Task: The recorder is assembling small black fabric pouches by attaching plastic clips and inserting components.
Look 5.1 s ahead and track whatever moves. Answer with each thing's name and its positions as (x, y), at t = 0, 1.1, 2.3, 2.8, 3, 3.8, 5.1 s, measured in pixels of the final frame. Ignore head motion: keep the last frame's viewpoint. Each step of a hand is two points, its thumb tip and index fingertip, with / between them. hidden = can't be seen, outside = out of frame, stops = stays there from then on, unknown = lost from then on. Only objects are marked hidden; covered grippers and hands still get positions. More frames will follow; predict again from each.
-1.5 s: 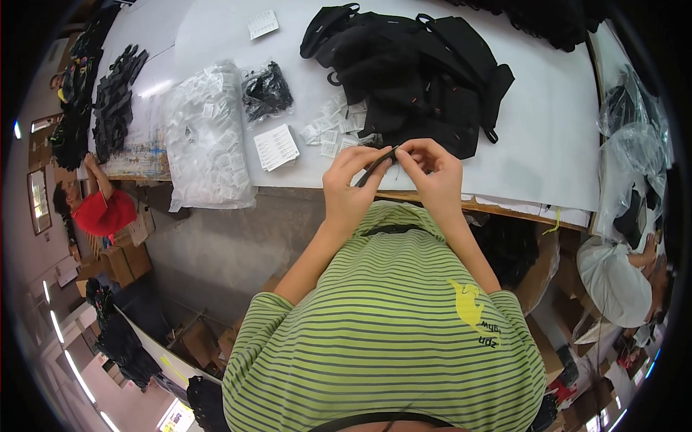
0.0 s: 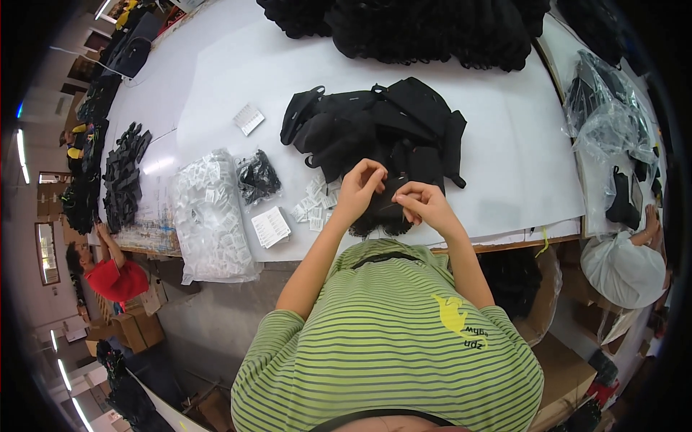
black zippered fabric pouch: (370, 173) (356, 165) (342, 168) (341, 165) (353, 178) (375, 233) (360, 263)
black and white hang tag: (394, 188) hidden (379, 176) (384, 188) (382, 202) hidden (418, 262)
left hand: (382, 175)/(383, 171) (352, 203)/(350, 198) (376, 204)/(374, 206) (381, 210)/(377, 208) (400, 230)/(395, 226) (353, 235)/(345, 221) (334, 275)/(333, 266)
right hand: (398, 197)/(395, 201) (363, 202)/(363, 197) (386, 196)/(386, 190) (386, 205)/(384, 203) (395, 168)/(394, 172) (370, 224)/(381, 221) (421, 271)/(413, 254)

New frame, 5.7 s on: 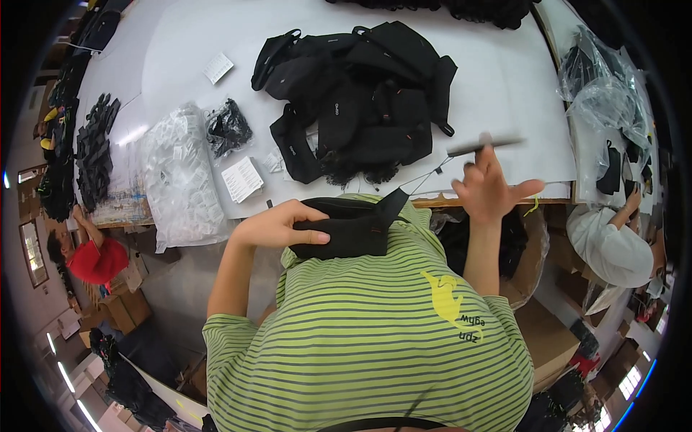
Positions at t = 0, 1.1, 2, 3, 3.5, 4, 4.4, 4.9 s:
black zippered fabric pouch: (344, 229) (359, 218) (381, 186) (341, 151) (349, 138) (365, 159) (334, 134) (372, 149)
black and white hang tag: (484, 145) (434, 105) hidden (337, 156) hidden hidden hidden hidden
left hand: (330, 238)/(330, 237) (346, 234)/(337, 224) (315, 158)/(310, 152) (291, 158)/(273, 128) (334, 147)/(329, 125) (365, 156)/(365, 137) (320, 125)/(333, 116) (326, 154)/(304, 127)
right hand: (515, 161)/(474, 138) (448, 106)/(442, 128) (389, 207)/(401, 190) (367, 188)/(367, 174) (396, 140)/(379, 143) (396, 143)/(399, 135) (381, 205)/(383, 194) (395, 182)/(381, 148)

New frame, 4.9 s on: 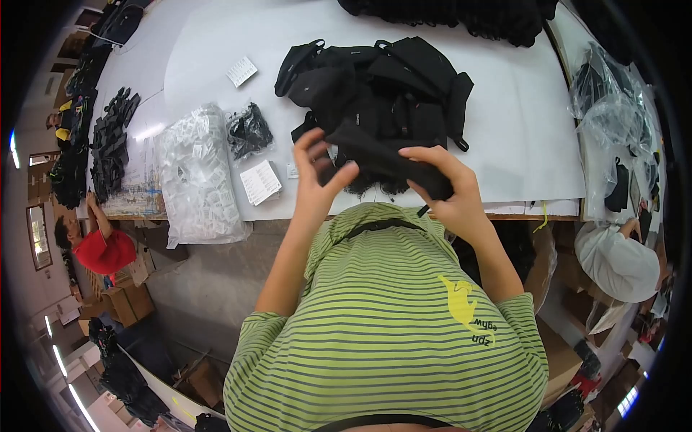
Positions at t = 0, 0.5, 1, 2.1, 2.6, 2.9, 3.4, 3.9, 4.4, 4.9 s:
black zippered fabric pouch: (389, 160) (388, 221) (486, 148) stops
black and white hang tag: (261, 181) (261, 181) (261, 181) (257, 178) (273, 179) (280, 170) (312, 162) (329, 174) (331, 176) (340, 196)
thin black tag string: hidden hidden hidden hidden hidden (368, 163) (382, 155) (359, 164) (356, 167) (360, 176)
black zippered fabric pouch: (402, 155) (402, 155) (402, 155) (395, 113) stops
left hand: (349, 159)/(329, 131) (346, 194)/(361, 187) (268, 176)/(242, 183) (255, 179)/(246, 181) (276, 175)/(269, 176) (287, 171)/(281, 170) (333, 165)/(319, 154) (347, 174)/(342, 168) (347, 177)/(345, 166) (351, 174)/(354, 173)
right hand: (414, 189)/(402, 155) (433, 207)/(425, 191) (466, 179)/(467, 165) (378, 161)/(387, 163) (363, 161)/(375, 159) (367, 163)/(373, 161) (380, 153)/(382, 154) (360, 173)/(365, 170) (361, 170)/(365, 167) (364, 178)/(368, 175)

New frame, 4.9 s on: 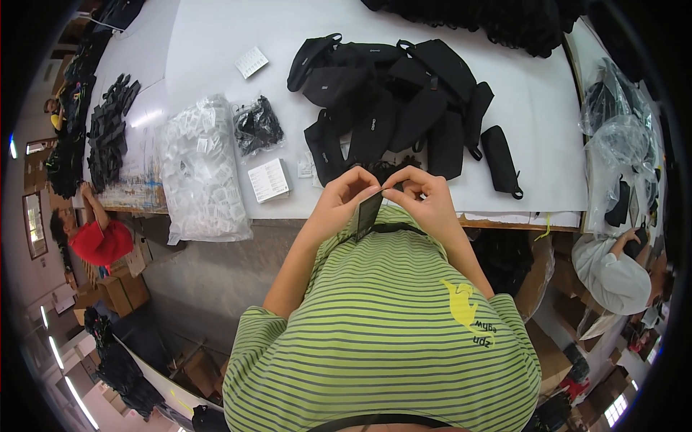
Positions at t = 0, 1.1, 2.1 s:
thin black tag string: (384, 189) (383, 163) (403, 173)
black zippered fabric pouch: (373, 129) (388, 125) (390, 130)
left hand: (374, 186)/(377, 185) (378, 165)/(380, 156) (395, 178)/(393, 175)
right hand: (389, 192)/(392, 188) (389, 170)/(390, 165) (410, 163)/(415, 178)

